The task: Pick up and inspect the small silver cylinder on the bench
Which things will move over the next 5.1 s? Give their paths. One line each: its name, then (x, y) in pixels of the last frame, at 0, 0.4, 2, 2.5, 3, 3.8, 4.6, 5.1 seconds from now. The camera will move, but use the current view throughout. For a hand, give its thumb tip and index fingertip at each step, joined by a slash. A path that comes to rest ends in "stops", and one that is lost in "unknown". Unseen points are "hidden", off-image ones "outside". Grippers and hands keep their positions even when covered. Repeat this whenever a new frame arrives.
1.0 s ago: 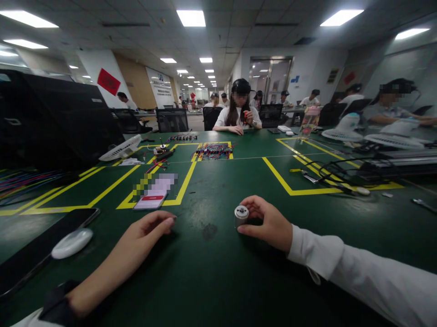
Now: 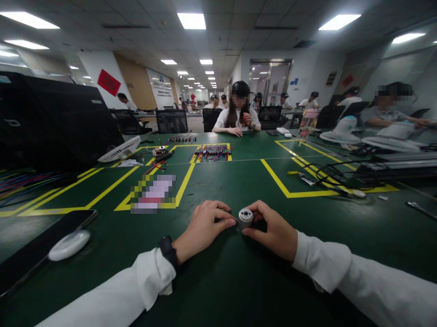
small silver cylinder: (245, 220) (300, 203) (365, 212) (365, 212) (365, 212) (367, 211) (239, 216) (241, 215)
left hand: (236, 222)/(238, 221) (184, 208)/(194, 207) (145, 218)/(155, 228) (145, 218)/(156, 228) (144, 219)/(155, 229) (142, 221)/(152, 231) (144, 222)/(154, 234) (239, 215)/(239, 206)
right hand: (245, 233)/(244, 215) (297, 210)/(302, 195) unknown

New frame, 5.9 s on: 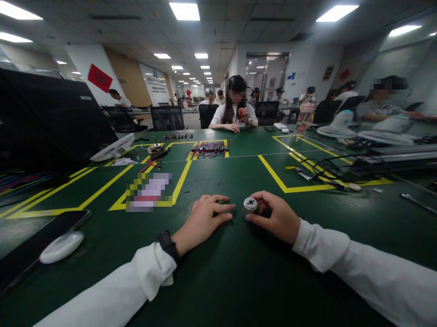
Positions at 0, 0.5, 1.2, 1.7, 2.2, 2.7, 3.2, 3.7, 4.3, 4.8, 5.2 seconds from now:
small silver cylinder: (249, 209) (358, 199) (365, 202) (365, 202) (365, 202) (365, 202) (365, 202) (367, 200) (258, 206) (241, 212) (243, 211)
left hand: (231, 214)/(236, 205) (155, 219)/(159, 211) (138, 226)/(145, 226) (146, 224)/(150, 225) (146, 226)/(150, 227) (145, 227)/(150, 228) (145, 228)/(150, 229) (144, 228)/(149, 229) (145, 228)/(151, 229) (204, 220)/(205, 206) (243, 201)/(245, 203)
right hand: (250, 215)/(250, 200) (347, 200)/(363, 193) (252, 204)/(251, 205) (369, 193)/(373, 191) (371, 193)/(379, 193) (374, 194)/(376, 192) (369, 197)/(375, 184) (361, 207)/(377, 192) (261, 214)/(261, 199) (238, 225)/(240, 201) (239, 224)/(240, 205)

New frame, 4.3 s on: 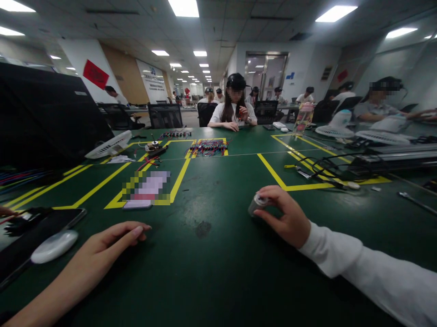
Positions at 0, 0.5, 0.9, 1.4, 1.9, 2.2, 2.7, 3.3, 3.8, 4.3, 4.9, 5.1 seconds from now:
small silver cylinder: (258, 204) (241, 210) (243, 210) (245, 210) (326, 195) (347, 197) (347, 197) (347, 197) (347, 197) (347, 197) (343, 197) (342, 196)
left hand: (143, 227)/(148, 228) (203, 219)/(205, 204) (244, 199)/(245, 201) (231, 214)/(233, 213) (177, 210)/(183, 206) (135, 213)/(140, 213) (134, 216)/(141, 216) (143, 217)/(147, 216) (142, 218)/(147, 217) (142, 219)/(147, 217) stops
right hand: (261, 212)/(262, 197) (238, 223)/(240, 200) (239, 222)/(240, 204) (243, 223)/(244, 204) (319, 196)/(327, 187) (325, 201)/(335, 183) (240, 210)/(234, 211) (361, 183)/(363, 184) (353, 188)/(354, 187) (348, 187)/(349, 185) (337, 203)/(347, 187) (334, 199)/(348, 188)

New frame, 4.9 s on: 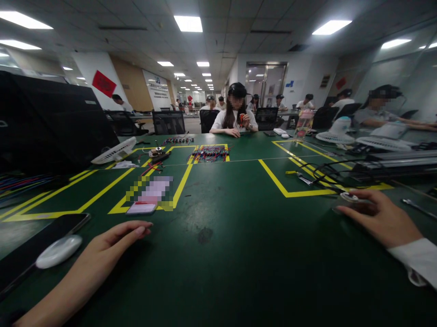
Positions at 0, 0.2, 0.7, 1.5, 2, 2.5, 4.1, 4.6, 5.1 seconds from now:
small silver cylinder: (344, 203) (343, 202) (240, 220) (240, 221) (245, 224) (360, 203) (371, 207) (371, 207) (367, 202)
left hand: (145, 227)/(150, 224) (147, 227)/(151, 224) (146, 226)/(150, 223) (237, 204)/(238, 206) (218, 226)/(224, 211) (135, 210)/(154, 206) (134, 214)/(149, 214) stops
right hand: (339, 210)/(349, 194) (336, 205)/(350, 194) (242, 232)/(241, 212) (238, 234)/(237, 215) (246, 233)/(246, 214) (349, 206)/(364, 197) unknown

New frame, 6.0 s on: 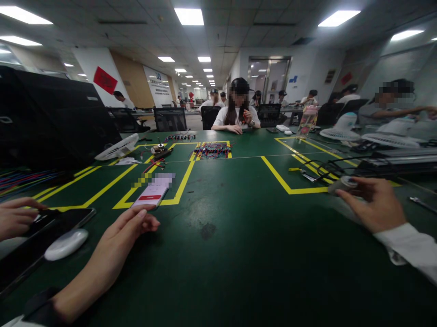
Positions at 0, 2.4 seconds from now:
small silver cylinder: (341, 187) (394, 208)
right hand: (337, 194)/(351, 181) (293, 221)/(287, 207)

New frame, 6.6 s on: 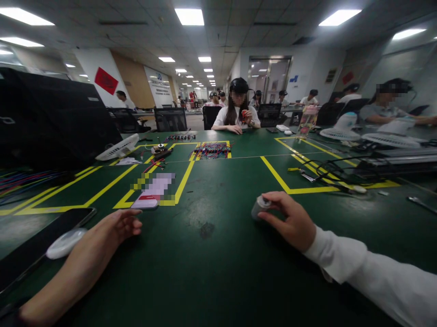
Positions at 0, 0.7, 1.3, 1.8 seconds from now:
small silver cylinder: (261, 208) (243, 213) (243, 213) (320, 195)
left hand: (127, 212)/(139, 212) (243, 211)/(244, 204) (232, 223)/(237, 218) (180, 210)/(188, 203)
right hand: (265, 215)/(265, 199) (241, 226)/(241, 207) (242, 225)/(242, 208) (315, 199)/(322, 187)

